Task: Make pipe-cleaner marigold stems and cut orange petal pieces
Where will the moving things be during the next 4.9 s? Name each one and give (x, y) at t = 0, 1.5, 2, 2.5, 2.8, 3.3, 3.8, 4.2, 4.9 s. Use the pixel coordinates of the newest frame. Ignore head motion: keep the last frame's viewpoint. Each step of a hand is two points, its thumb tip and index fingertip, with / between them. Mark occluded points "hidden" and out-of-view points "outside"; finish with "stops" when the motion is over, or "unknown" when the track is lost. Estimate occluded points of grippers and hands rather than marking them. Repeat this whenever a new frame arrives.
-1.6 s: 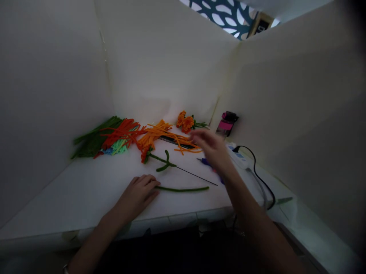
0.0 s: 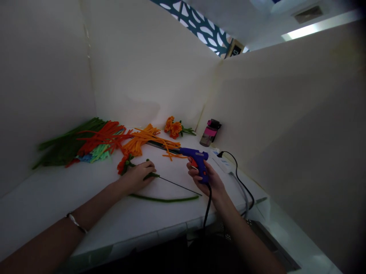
purple hot glue gun: (198, 158) (183, 176) (184, 175) (184, 174) (186, 170) (188, 169) (189, 167) (189, 166) (209, 162)
orange pipe-cleaner marigold on wire stem: (153, 174) (150, 175) (151, 175) (152, 174) (152, 173) (152, 173) (152, 173) (152, 173) (148, 168)
left hand: (154, 176)/(157, 172) (152, 177)/(152, 179) (152, 178)/(151, 179) (152, 175)/(153, 175) (153, 173)/(154, 172) (153, 173)/(155, 172) (152, 174)/(154, 173) (152, 173)/(153, 172) (152, 170)/(146, 169)
right hand: (203, 160)/(191, 159) (187, 182)/(183, 186) (189, 181)/(185, 186) (190, 178)/(186, 185) (191, 173)/(186, 182) (197, 175)/(186, 174) (203, 183)/(188, 174) (200, 182)/(188, 172) (219, 166)/(201, 165)

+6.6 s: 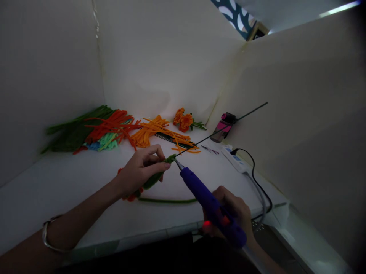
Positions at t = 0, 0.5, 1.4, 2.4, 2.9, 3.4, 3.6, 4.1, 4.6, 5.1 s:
purple hot glue gun: (213, 207) (217, 211) (222, 211) (220, 202) (218, 201) (220, 205) (223, 204) (223, 204) (226, 205) (228, 209)
orange pipe-cleaner marigold on wire stem: (166, 162) (166, 165) (163, 164) (161, 158) (160, 155) (160, 155) (158, 154) (158, 155) (159, 158) (162, 165)
left hand: (171, 165)/(162, 164) (170, 167)/(160, 166) (167, 167)/(158, 166) (161, 160)/(160, 159) (158, 155)/(160, 156) (154, 154)/(160, 156) (152, 152)/(158, 157) (157, 156)/(159, 154) (160, 160)/(160, 157) (165, 168)/(159, 173)
right hand: (197, 223)/(216, 213) (198, 225)/(218, 216) (202, 228)/(220, 216) (204, 217)/(220, 213) (203, 218)/(218, 212) (206, 222)/(220, 216) (208, 220)/(223, 215) (206, 221)/(222, 216) (207, 221)/(223, 215) (211, 222)/(225, 219)

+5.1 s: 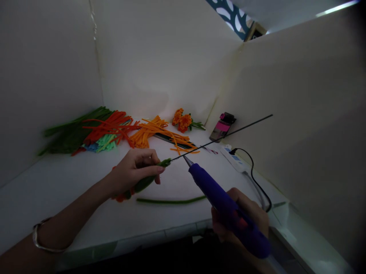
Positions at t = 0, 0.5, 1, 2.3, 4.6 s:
purple hot glue gun: (228, 209) (238, 208) (238, 207) (231, 201) (234, 180)
orange pipe-cleaner marigold on wire stem: (161, 165) (160, 166) (156, 156) (155, 153) (148, 151)
left hand: (164, 168)/(158, 173) (163, 169)/(156, 173) (160, 161)/(157, 159) (155, 153)/(156, 152) (143, 152)/(151, 152)
right hand: (210, 222)/(225, 219) (224, 231)/(224, 214) (223, 227)/(220, 206) (218, 219)/(225, 212) (228, 192)/(216, 190)

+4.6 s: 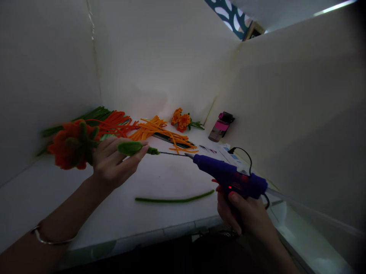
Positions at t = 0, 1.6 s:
purple hot glue gun: (232, 178) (227, 215)
orange pipe-cleaner marigold on wire stem: (146, 150) (159, 184)
left hand: (141, 151)/(150, 151) (155, 182)/(161, 187)
right hand: (225, 190)/(214, 187) (237, 226)/(217, 234)

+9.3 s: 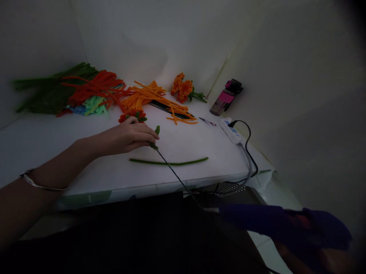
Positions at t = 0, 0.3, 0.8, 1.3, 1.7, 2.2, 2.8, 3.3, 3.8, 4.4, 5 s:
purple hot glue gun: hidden hidden hidden hidden (237, 133) (229, 134) (215, 133) (211, 135) (215, 141) stops
orange pipe-cleaner marigold on wire stem: (152, 144) (152, 143) (152, 142) (150, 141) (147, 135) (147, 138) (140, 139) (138, 137) (132, 131) (102, 99) (139, 159)
green pipe cleaner: (169, 164) (169, 164) (169, 164) (169, 164) (169, 164) (169, 164) (169, 164) (169, 164) (166, 164) (240, 147) (184, 169)
left hand: (149, 143)/(155, 147) (150, 143)/(156, 146) (148, 141)/(155, 144) (149, 140)/(155, 142) (145, 136)/(151, 137) (144, 138)/(152, 139) (138, 140)/(144, 141) (136, 138)/(141, 139) (133, 134)/(139, 133) (109, 98)/(116, 109) (143, 156)/(148, 169)

